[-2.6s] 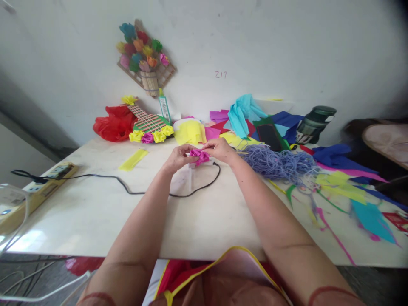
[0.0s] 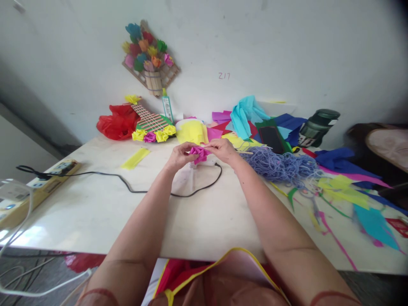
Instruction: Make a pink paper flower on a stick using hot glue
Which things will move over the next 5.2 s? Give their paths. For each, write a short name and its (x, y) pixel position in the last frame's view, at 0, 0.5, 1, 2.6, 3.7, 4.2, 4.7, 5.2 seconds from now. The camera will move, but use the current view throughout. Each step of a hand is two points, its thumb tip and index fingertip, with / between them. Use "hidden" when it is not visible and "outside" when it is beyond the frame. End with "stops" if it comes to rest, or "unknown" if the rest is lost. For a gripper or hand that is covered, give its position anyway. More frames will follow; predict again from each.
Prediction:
pink paper flower: (198, 155) (198, 154) (198, 153) (186, 147) (191, 150) (194, 152) stops
thin wooden stick: (242, 153) (244, 153) (245, 153) (251, 164) stops
white hot glue gun: (198, 166) (198, 166) (198, 166) (200, 156) (211, 137) (214, 138) (216, 140) (217, 141)
left hand: (199, 157)/(199, 148) (199, 157)/(199, 148) (198, 156)/(198, 147) (187, 148)/(183, 142) (192, 151)/(190, 146) (194, 153)/(192, 147) (196, 156)/(194, 148) (196, 157)/(194, 148)
right hand: (205, 148)/(202, 148) (205, 148)/(201, 149) (205, 147)/(204, 148) (210, 161)/(208, 155) (206, 147)/(214, 152) (210, 150)/(219, 155) (213, 152)/(219, 156) (216, 153)/(221, 158)

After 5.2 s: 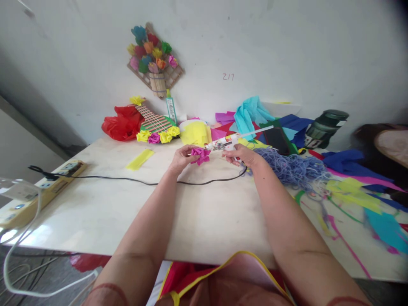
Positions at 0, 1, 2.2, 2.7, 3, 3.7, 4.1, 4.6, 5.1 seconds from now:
pink paper flower: (201, 155) (198, 153) (193, 149) (193, 149) (194, 150) (198, 153) (200, 155) stops
thin wooden stick: (261, 167) (261, 167) (261, 167) (261, 167) (261, 167) (263, 161) (228, 146) stops
white hot glue gun: (224, 143) (219, 145) (222, 143) (205, 161) (206, 166) stops
left hand: (201, 158)/(199, 149) (200, 154)/(197, 146) (194, 151)/(189, 144) (192, 150)/(188, 143) (194, 151)/(190, 145) (196, 153)/(193, 147) (199, 156)/(196, 148) (202, 158)/(199, 149) (202, 158)/(199, 150)
right hand: (221, 154)/(227, 159) (218, 154)/(220, 152) (219, 153)/(222, 151) (209, 165)/(206, 157) (224, 157)/(221, 157) (235, 158)/(231, 158) (227, 147)/(227, 149) (224, 148)/(224, 150) (223, 149)/(223, 150)

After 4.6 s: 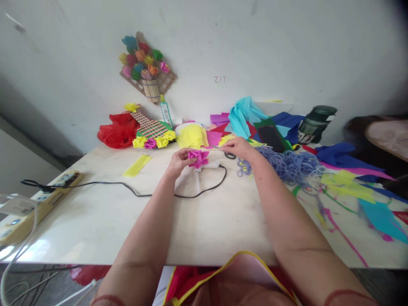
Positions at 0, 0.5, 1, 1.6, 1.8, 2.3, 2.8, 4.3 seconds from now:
thin wooden stick: (221, 149) (221, 149) (221, 149) (220, 150) (220, 150) (221, 149) (221, 149) (228, 146)

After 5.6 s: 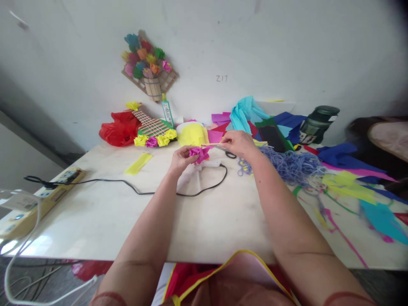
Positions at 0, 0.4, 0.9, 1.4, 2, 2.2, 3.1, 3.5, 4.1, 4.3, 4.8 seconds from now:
pink paper flower: (199, 154) (197, 151) (201, 152) (206, 155) (204, 156) (203, 155) (205, 161) (206, 164) (206, 164) (205, 164) (201, 165)
thin wooden stick: (224, 144) (221, 137) (216, 139) (216, 139) (216, 141) (215, 140) (211, 148) (213, 149) (211, 152) stops
left hand: (201, 156)/(197, 149) (197, 152)/(193, 143) (200, 152)/(197, 143) (202, 156)/(200, 147) (205, 157)/(201, 153) (204, 157)/(201, 152) (205, 163)/(204, 156) (204, 166)/(205, 157) (202, 166)/(205, 157) (201, 160)/(204, 156) (199, 154)/(199, 158)
right hand: (221, 144)/(221, 145) (213, 143)/(216, 146) (210, 149)/(214, 151) (210, 148)/(213, 150) (208, 144)/(215, 150) (213, 137)/(215, 147) (208, 151)/(206, 148) (209, 154)/(203, 150) (209, 153)/(202, 151) (207, 154)/(201, 152) (205, 156)/(198, 153)

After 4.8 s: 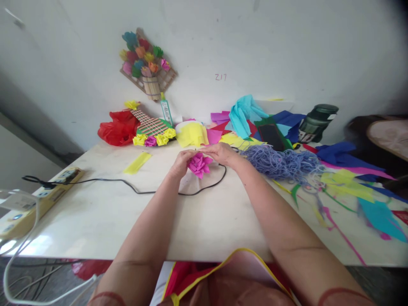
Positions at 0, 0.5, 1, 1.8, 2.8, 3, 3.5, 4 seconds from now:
thin wooden stick: (212, 152) (211, 152) (211, 152) (224, 154) (227, 156) (227, 155) stops
right hand: (204, 156)/(197, 152) (205, 154)/(196, 151) (201, 152)/(197, 152) (202, 153)/(199, 155) (204, 155)/(205, 156) stops

